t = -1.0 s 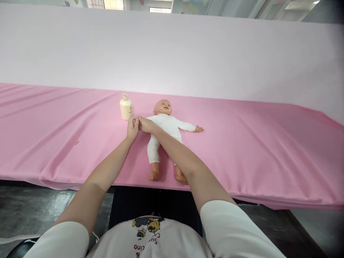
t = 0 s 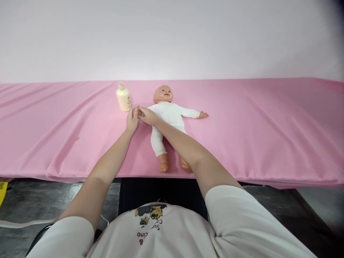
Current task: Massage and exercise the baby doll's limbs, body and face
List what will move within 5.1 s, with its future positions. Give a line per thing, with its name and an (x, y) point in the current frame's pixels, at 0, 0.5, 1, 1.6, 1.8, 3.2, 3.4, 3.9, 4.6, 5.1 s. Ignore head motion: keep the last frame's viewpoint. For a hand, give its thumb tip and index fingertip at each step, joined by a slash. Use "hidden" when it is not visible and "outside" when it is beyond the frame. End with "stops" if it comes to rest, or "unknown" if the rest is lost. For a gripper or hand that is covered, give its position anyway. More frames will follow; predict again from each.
left hand: (138, 108)/(139, 109) (140, 111)/(138, 106) (140, 111)/(137, 108) (138, 109)/(137, 111) (140, 111)/(134, 107) (129, 105)/(134, 111) (129, 105)/(134, 112) (125, 103)/(132, 109) (133, 107)/(134, 110) (130, 106)/(131, 109)

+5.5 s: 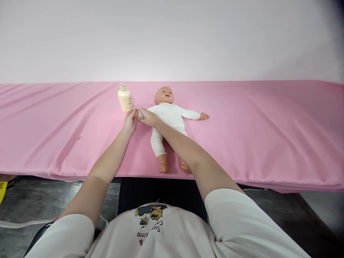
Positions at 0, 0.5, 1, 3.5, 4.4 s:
left hand: (135, 109)/(134, 109) (139, 111)/(135, 111) (137, 110)/(133, 111) (134, 112)/(133, 113) (137, 122)/(138, 116)
right hand: (137, 119)/(135, 110) (137, 118)/(135, 110) (137, 118)/(135, 111) (141, 118)/(136, 118) (140, 119)/(137, 121)

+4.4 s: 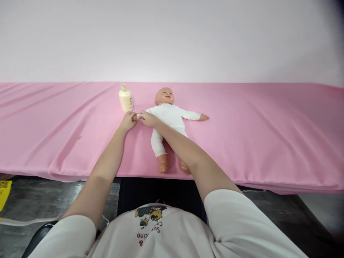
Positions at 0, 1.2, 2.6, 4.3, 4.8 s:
left hand: (138, 122)/(139, 116) (133, 116)/(137, 115) (158, 146)/(164, 145) (162, 145)/(170, 149) (162, 146)/(170, 149)
right hand: (140, 119)/(138, 121) (140, 119)/(136, 117) (165, 166)/(164, 159) unknown

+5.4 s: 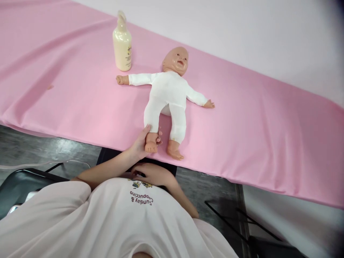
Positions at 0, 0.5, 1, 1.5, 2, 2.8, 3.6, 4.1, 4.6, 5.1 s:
left hand: (151, 122)/(159, 128) (144, 124)/(160, 124) (147, 124)/(163, 126) (146, 123)/(160, 128) (150, 124)/(161, 127) unknown
right hand: (132, 180)/(132, 179) (140, 148)/(150, 128) (149, 152)/(145, 143) (153, 154)/(146, 149) (161, 144)/(148, 134) (158, 136)/(157, 132) (157, 140)/(159, 134) (147, 154)/(158, 143) (142, 150)/(148, 141) (145, 150)/(146, 140)

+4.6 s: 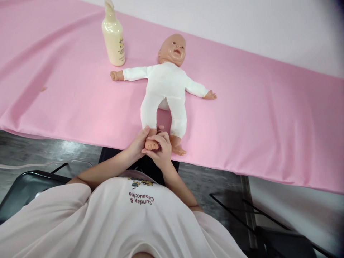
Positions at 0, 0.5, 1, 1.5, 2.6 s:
left hand: (148, 121)/(159, 129) (151, 126)/(156, 129) (140, 116)/(154, 128) (138, 116)/(151, 127) (139, 119)/(155, 124)
right hand: (140, 148)/(146, 138) (143, 147)/(144, 137) (151, 148)/(143, 137) (155, 146)/(144, 137) (152, 148)/(143, 138)

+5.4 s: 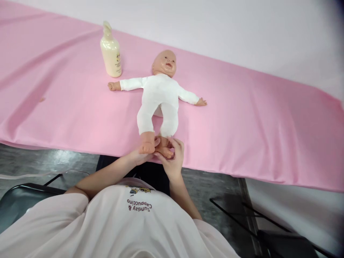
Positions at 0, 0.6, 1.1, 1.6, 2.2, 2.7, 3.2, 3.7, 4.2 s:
right hand: (156, 151)/(167, 137) (154, 149)/(156, 141) (153, 147)/(153, 149) (155, 148)/(152, 139) (159, 149)/(154, 142) (161, 150)/(168, 137) (156, 152)/(153, 146) (154, 146)/(158, 135) (174, 146)/(164, 144)

